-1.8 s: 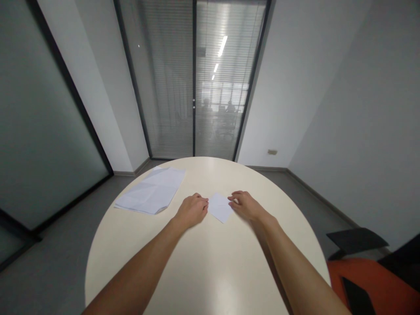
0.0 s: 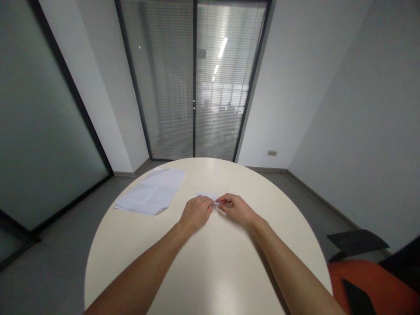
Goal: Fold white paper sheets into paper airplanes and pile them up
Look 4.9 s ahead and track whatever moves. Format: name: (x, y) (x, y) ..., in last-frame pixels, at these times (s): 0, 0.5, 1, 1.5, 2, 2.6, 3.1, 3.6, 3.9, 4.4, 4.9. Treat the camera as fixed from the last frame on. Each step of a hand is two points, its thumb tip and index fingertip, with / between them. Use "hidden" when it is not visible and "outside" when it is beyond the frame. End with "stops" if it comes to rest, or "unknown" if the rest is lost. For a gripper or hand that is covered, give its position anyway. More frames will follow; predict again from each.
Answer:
small folded white paper: (213, 200) (217, 199) (217, 195) (219, 209) (211, 209) (213, 211) (214, 208) stops
left hand: (210, 206)/(213, 205) (209, 201)/(215, 198) (206, 194)/(210, 191) (207, 199)/(208, 195) (204, 203)/(207, 196) (207, 207)/(212, 201) (207, 207)/(212, 205) (210, 212)/(214, 205) (208, 210)/(211, 205) (210, 214)/(211, 206) (210, 216)/(209, 207)
right hand: (220, 207)/(215, 203) (224, 201)/(220, 199) (227, 193)/(224, 191) (224, 194)/(222, 190) (219, 206)/(213, 203) (221, 208)/(213, 207) (225, 208)/(214, 204) (227, 210)/(214, 204) (227, 209)/(217, 205) (232, 206)/(226, 206) (229, 204)/(224, 205)

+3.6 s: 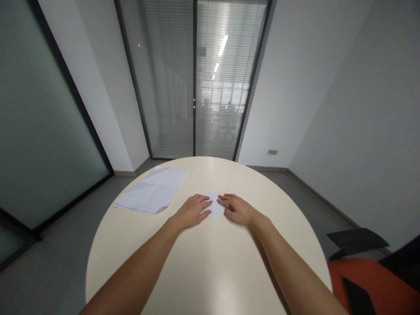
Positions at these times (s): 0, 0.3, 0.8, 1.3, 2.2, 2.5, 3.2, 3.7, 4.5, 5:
left hand: (211, 211)/(214, 203) (208, 209)/(212, 204) (210, 212)/(211, 204) (210, 215)/(210, 206) (204, 203)/(206, 204) (203, 200)/(206, 200) (203, 202)/(210, 197) (204, 204)/(209, 203) (209, 209)/(210, 198) (209, 209)/(212, 200)
right hand: (227, 209)/(214, 203) (227, 208)/(217, 203) (232, 205)/(226, 204) (229, 203)/(224, 204) (229, 200)/(227, 203) (229, 199)/(227, 202) (226, 199)/(226, 201) (219, 205)/(211, 199) (218, 210)/(213, 209) (219, 213)/(213, 210)

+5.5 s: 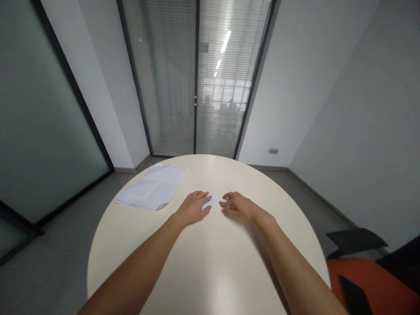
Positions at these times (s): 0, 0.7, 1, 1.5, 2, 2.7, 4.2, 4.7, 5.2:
right hand: (224, 210)/(221, 210) (221, 210)/(217, 210) (227, 204)/(225, 206) (219, 207)/(213, 205) (221, 204)/(217, 203) (221, 203)/(218, 202) (220, 202)/(218, 202) (223, 201)/(220, 201) (222, 202)/(220, 200)

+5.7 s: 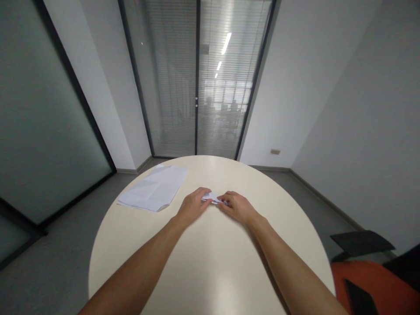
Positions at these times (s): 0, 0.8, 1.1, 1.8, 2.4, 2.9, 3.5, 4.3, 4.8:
small folded white paper: (213, 198) (215, 200) (215, 203) (214, 205) (212, 205) (212, 200) (214, 202) (214, 208) (215, 210)
left hand: (210, 199)/(212, 193) (210, 198)/(212, 187) (210, 200)/(216, 195) (211, 207)/(215, 206) (209, 205)/(212, 198) (209, 201)/(209, 188) (212, 199)/(214, 196) stops
right hand: (219, 203)/(217, 200) (222, 196)/(216, 192) (225, 198)/(219, 196) (218, 208)/(213, 201) (216, 211)/(211, 197) (215, 210)/(215, 186) (217, 199)/(215, 197) (217, 195)/(213, 196) (218, 194)/(216, 196)

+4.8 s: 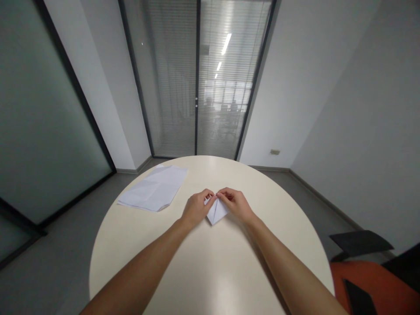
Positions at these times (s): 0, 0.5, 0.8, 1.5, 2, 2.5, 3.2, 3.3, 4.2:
small folded white paper: (215, 210) (218, 207) (223, 209) (221, 211) (218, 202) (217, 202) (214, 204) stops
left hand: (215, 197)/(214, 198) (215, 201)/(214, 193) (224, 217)/(226, 203) (225, 222)/(221, 204) (225, 223)/(223, 206) (218, 212)/(220, 210) (211, 206)/(211, 201) (209, 204)/(210, 203) (209, 204)/(211, 197)
right hand: (218, 194)/(216, 197) (220, 193)/(220, 197) (223, 195)/(224, 200) (223, 203)/(217, 198) (223, 202)/(220, 194) (221, 205)/(218, 194) (215, 213)/(215, 196) (215, 211)/(214, 197) (216, 208)/(215, 195)

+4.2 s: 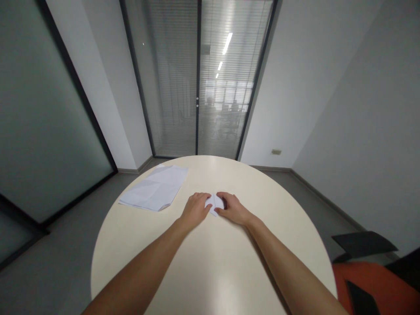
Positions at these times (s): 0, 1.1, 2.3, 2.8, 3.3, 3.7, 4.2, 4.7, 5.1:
small folded white paper: (215, 204) (216, 198) (215, 186) (216, 189) (217, 194) (215, 195) (216, 201) (216, 204) (213, 203)
left hand: (210, 204)/(212, 197) (214, 194)/(216, 193) (196, 181)/(195, 183) (196, 180)/(194, 183) (204, 186)/(204, 187) (204, 190)/(203, 181) (213, 200)/(215, 199) (211, 202)/(213, 200) (209, 203)/(210, 198)
right hand: (217, 208)/(215, 195) (220, 192)/(218, 192) (239, 180)/(237, 182) (237, 184)/(238, 183) (220, 206)/(221, 182) (222, 200)/(221, 186) (219, 200)/(216, 192) (222, 202)/(217, 198) (222, 206)/(213, 200)

